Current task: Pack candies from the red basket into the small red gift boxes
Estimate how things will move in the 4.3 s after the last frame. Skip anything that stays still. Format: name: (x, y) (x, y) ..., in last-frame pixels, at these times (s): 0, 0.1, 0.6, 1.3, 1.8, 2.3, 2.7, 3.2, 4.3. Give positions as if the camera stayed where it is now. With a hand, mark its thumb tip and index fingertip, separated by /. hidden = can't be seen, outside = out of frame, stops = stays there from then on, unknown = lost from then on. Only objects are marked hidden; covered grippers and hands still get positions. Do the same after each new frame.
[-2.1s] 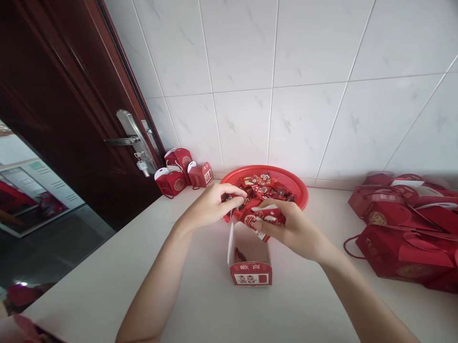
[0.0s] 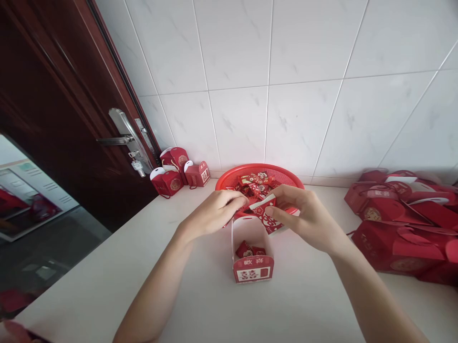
small red gift box: (252, 251) (252, 251) (252, 251) (259, 255) (265, 252) (287, 269) (286, 274) (286, 273) (309, 282)
red and white snack packet: (268, 213) (271, 212) (275, 210) (260, 243) (285, 259) (285, 259) (285, 259) hidden hidden
left hand: (247, 202)/(247, 214) (245, 209)/(254, 214) (250, 223)/(254, 220) (251, 222)/(255, 220) (255, 220)/(260, 215) (270, 221)/(276, 219) (266, 256)/(272, 229) (270, 247)/(279, 212) (305, 275)/(306, 242)
right hand: (265, 207)/(263, 209) (268, 203)/(267, 206) (273, 198)/(274, 201) (264, 226)/(257, 231) (284, 212)/(278, 213) (319, 265)/(306, 243) (307, 266)/(305, 276) (304, 275)/(298, 255) (293, 290)/(290, 237)

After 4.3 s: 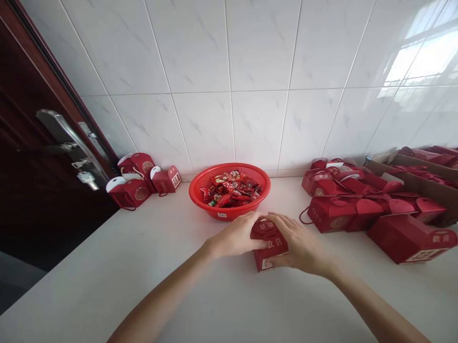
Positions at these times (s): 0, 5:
left hand: (271, 246)/(271, 222) (194, 214)/(192, 210)
right hand: (264, 262)/(259, 221) (281, 276)/(270, 255)

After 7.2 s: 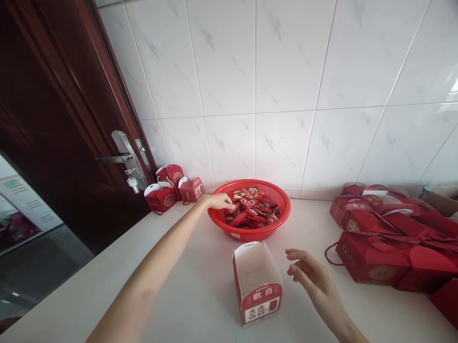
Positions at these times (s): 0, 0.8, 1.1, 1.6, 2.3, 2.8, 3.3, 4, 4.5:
bunch of red candy packets: hidden (284, 209) (298, 193) (277, 191) (273, 193) (266, 194) (270, 194) stops
left hand: (238, 210)/(232, 212) (264, 194)/(259, 207) (243, 201)/(241, 205) (247, 194)/(246, 191) (249, 181)/(248, 182) (250, 181)/(248, 181) (254, 185)/(252, 184) (252, 225)/(256, 210) (242, 200)/(248, 194)
right hand: (291, 262)/(286, 261) (280, 202)/(280, 205) (296, 182)/(299, 190) (275, 180)/(277, 186) (270, 183)/(270, 188) (262, 186)/(261, 189) (268, 184)/(267, 187) (273, 184)/(272, 188) (273, 184)/(273, 188)

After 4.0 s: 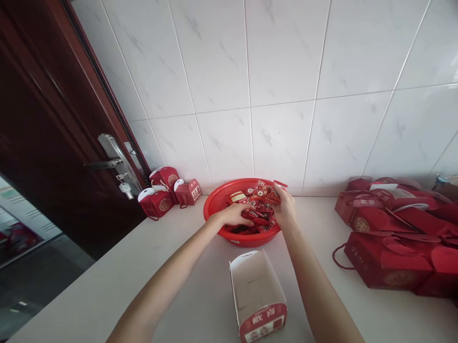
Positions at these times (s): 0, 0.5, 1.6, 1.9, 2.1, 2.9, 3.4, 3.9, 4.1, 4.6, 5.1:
red candy packet with white label: hidden hidden (243, 190) (251, 195) (252, 195) (265, 190) stops
left hand: (252, 228)/(256, 211) (240, 201)/(247, 195) (239, 192)/(241, 183) (249, 197)/(248, 189) (250, 198)/(249, 190) (251, 233)/(256, 232) (236, 217)/(240, 218) (252, 235)/(262, 230) (253, 234)/(259, 228) (249, 236)/(256, 227) (248, 227)/(250, 226)
right hand: (273, 183)/(272, 187) (273, 183)/(273, 187) (270, 183)/(270, 190) (262, 185)/(262, 192) (260, 186)/(260, 193) (274, 184)/(277, 193) stops

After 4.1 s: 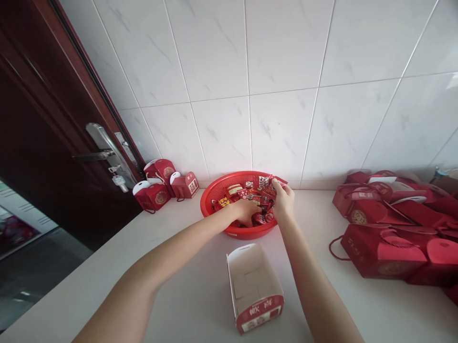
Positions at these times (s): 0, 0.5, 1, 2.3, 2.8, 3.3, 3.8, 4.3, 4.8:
bunch of red candy packets: (273, 187) (273, 187) (273, 187) (274, 186) (274, 187) (274, 188) (273, 188) (272, 187) (263, 187)
red candy packet with white label: (263, 182) (264, 183) (264, 183) (264, 182) (264, 182) (264, 183) (264, 183) (262, 184) (249, 189)
small red and gold candies: hidden hidden hidden hidden hidden hidden (247, 197) (246, 178) (231, 192)
left hand: (251, 227)/(257, 220) (247, 228)/(253, 220) (245, 220)/(248, 219) (241, 199)/(246, 194) (248, 213)/(246, 207) (247, 206)/(247, 202) (250, 202)/(247, 200) (249, 181)/(248, 174) (233, 189)/(231, 186)
right hand: (272, 176)/(275, 184) (272, 177)/(275, 184) (272, 177)/(275, 185) (273, 178)/(276, 185) (273, 178)/(275, 185) (272, 177)/(276, 186) (272, 178)/(275, 186) (269, 178)/(272, 185) (260, 177)/(262, 183)

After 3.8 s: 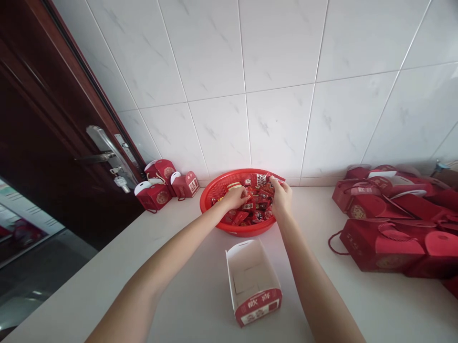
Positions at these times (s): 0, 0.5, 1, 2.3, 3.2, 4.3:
bunch of red candy packets: (270, 185) (270, 184) (258, 184) (246, 277) (227, 290) (227, 290)
red candy packet with white label: (261, 180) (260, 181) (244, 187) (210, 245) (223, 239) (237, 301)
small red and gold candies: (246, 194) (244, 176) (229, 190) (198, 227) (210, 225) (237, 217)
left hand: (249, 199)/(246, 198) (246, 179)/(246, 172) (230, 187)/(229, 184) (218, 231)/(194, 243) (229, 228)/(209, 240) (251, 236)/(258, 202)
right hand: (269, 176)/(273, 183) (267, 175)/(269, 182) (257, 175)/(259, 181) (241, 253)/(268, 253) (241, 229)/(243, 235) (243, 226)/(243, 221)

